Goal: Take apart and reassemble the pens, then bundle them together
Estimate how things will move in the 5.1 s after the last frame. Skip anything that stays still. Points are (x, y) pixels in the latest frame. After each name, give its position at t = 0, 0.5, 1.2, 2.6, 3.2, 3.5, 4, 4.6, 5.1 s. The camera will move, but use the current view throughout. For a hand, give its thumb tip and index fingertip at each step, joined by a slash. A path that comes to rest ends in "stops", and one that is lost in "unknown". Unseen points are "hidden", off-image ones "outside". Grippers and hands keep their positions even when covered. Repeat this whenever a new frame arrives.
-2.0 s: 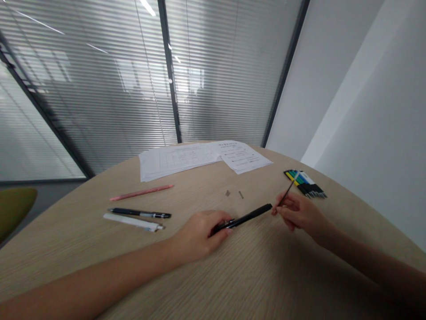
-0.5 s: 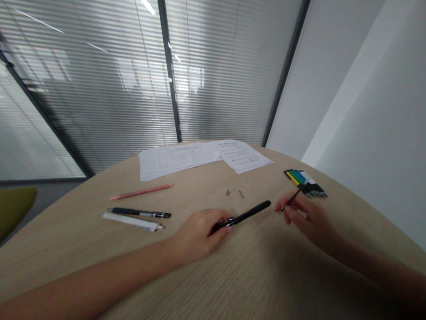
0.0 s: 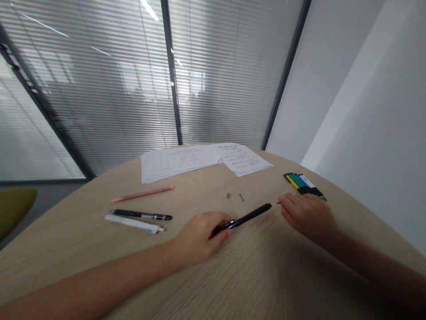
black click pen: (241, 220) (241, 220) (241, 222) (240, 220) (243, 215) (237, 207) (221, 200) (226, 200) (222, 195)
left hand: (229, 231)/(233, 228) (229, 232)/(233, 229) (229, 234)/(231, 231) (229, 232)/(231, 228) (227, 227)/(232, 224) (224, 221)/(228, 220) (222, 216)/(225, 213) (224, 217)/(224, 211) (220, 212)/(221, 209)
right hand: (284, 203)/(284, 205) (284, 205)/(284, 208) (290, 203)/(283, 200) (295, 199)/(286, 196) (298, 221)/(309, 221) (270, 222)/(262, 204) (252, 219)/(244, 206) (242, 198)/(239, 200) (246, 190)/(242, 191)

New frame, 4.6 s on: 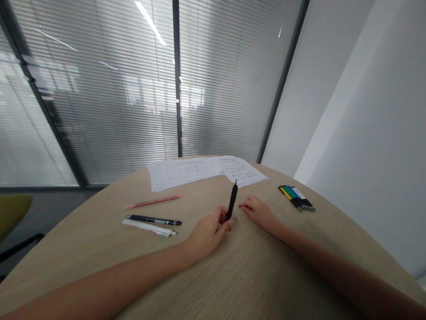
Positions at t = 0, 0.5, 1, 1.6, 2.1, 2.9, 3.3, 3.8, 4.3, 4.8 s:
black click pen: (231, 207) (227, 203) (241, 221) (243, 224) (243, 223) (241, 221) (227, 201) (230, 204) (243, 227) (246, 236)
small pen spring: (242, 206) (247, 199) (270, 188) (262, 194) (258, 197) (256, 195) (227, 173) (235, 177) (268, 207) (275, 220)
metal pen tip cone: (231, 204) (231, 204) (231, 204) (231, 204) (231, 204) (231, 204) (233, 205) (236, 207) (284, 208) (283, 217)
left hand: (229, 222)/(229, 217) (226, 217)/(226, 216) (237, 238)/(235, 235) (237, 239)/(236, 236) (236, 238)/(236, 234) (235, 236)/(235, 233) (228, 216)/(229, 215) (229, 220)/(230, 218) (233, 242)/(234, 239) (232, 249)/(235, 246)
right hand: (244, 207)/(240, 209) (248, 199)/(244, 200) (274, 185)/(270, 182) (267, 190)/(263, 187) (260, 196)/(258, 191) (258, 200)/(254, 183) (245, 201)/(239, 192) (237, 208)/(233, 207) (282, 211)/(281, 208) (283, 220)/(280, 218)

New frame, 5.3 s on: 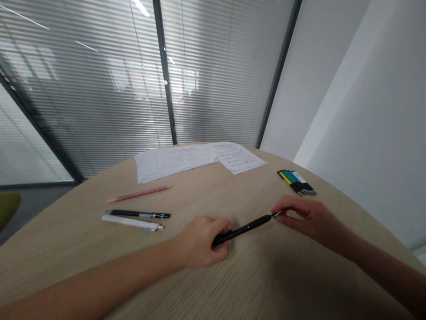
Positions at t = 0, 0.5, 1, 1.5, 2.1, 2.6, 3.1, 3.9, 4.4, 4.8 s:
black click pen: (242, 230) (243, 231) (243, 234) (248, 235) (250, 231) stops
metal pen tip cone: (276, 215) (276, 216) (274, 220) (280, 226) stops
right hand: (278, 217)/(272, 216) (275, 220)/(271, 219) (271, 224)/(271, 227) (271, 213)/(281, 242) (280, 226)/(284, 231) (280, 229)/(283, 236) (279, 229)/(270, 226) (280, 227)/(274, 226) (279, 224)/(285, 235) (280, 226)/(279, 226)

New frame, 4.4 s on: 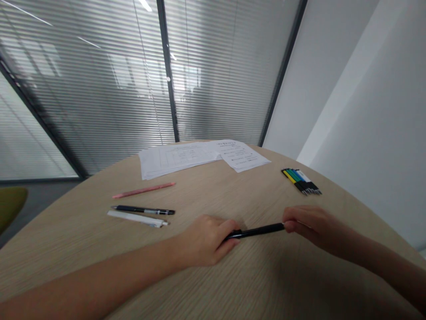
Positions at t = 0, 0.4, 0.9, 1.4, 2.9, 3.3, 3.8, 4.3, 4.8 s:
black click pen: (254, 232) (254, 230) (255, 231) (255, 232) (255, 197) (275, 204) (287, 200) (292, 196) (273, 199)
metal pen tip cone: (287, 226) (287, 222) (288, 225) (286, 225) (286, 188) (266, 232) (269, 235) (273, 232) (286, 224)
left hand: (236, 241)/(237, 236) (237, 240)/(237, 235) (237, 241)/(238, 236) (237, 242)/(237, 237) (233, 216)/(236, 222) (225, 203)/(230, 222) (230, 212)/(230, 226) stops
right hand: (285, 222)/(290, 233) (285, 224)/(284, 224) (287, 222)/(283, 225) (284, 221)/(289, 230) (242, 208)/(235, 206) (268, 173)/(280, 197) (291, 156)/(301, 181) (294, 153)/(304, 176) (259, 181)/(257, 181)

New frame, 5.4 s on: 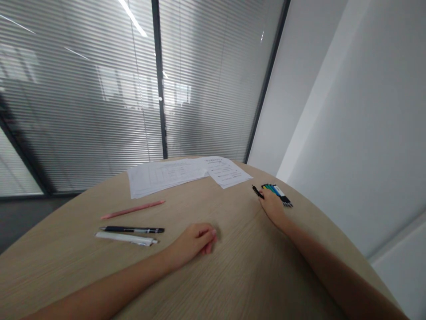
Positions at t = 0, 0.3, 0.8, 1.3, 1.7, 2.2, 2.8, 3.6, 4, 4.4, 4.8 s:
white click pen: (126, 238) (126, 238) (126, 238) (126, 238) (126, 238) (126, 238) (126, 238) (126, 238) (138, 246) (139, 265) (201, 235)
left hand: (217, 233)/(214, 247) (217, 235)/(211, 252) (216, 237)/(210, 253) (217, 239)/(209, 256) (217, 241)/(209, 256) (216, 241)/(210, 258) (216, 247)/(213, 260) (155, 238)/(165, 242) (131, 247)/(142, 251) (149, 259)/(160, 258) (203, 208)/(207, 216)
right hand: (261, 198)/(258, 194) (261, 200)/(264, 198) (273, 213)/(277, 218) (276, 208)/(279, 213) (276, 207)/(280, 214) (276, 208)/(284, 217) (222, 267)/(216, 233) (219, 272)/(210, 238) (218, 274)/(211, 239) stops

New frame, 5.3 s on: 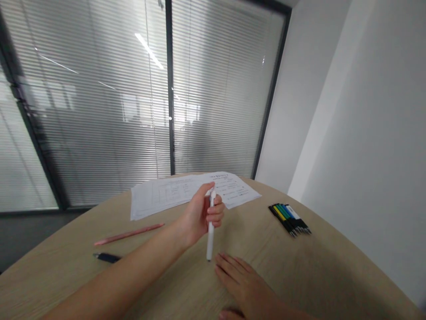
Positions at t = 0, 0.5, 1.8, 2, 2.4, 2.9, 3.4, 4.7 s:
white click pen: (211, 224) (207, 228) (197, 210) (196, 208) (197, 209) (219, 233) (234, 227) (226, 247)
left hand: (216, 186)/(214, 202) (207, 193)/(201, 205) (193, 177)/(185, 190) (192, 177)/(184, 190) (190, 176)/(182, 191) (209, 192)/(212, 212) (226, 224)/(230, 227) (217, 246)/(213, 247)
right hand: outside/(213, 272) outside/(215, 272) outside/(214, 273) outside/(214, 272) outside/(214, 272) (231, 275)/(222, 272) unknown

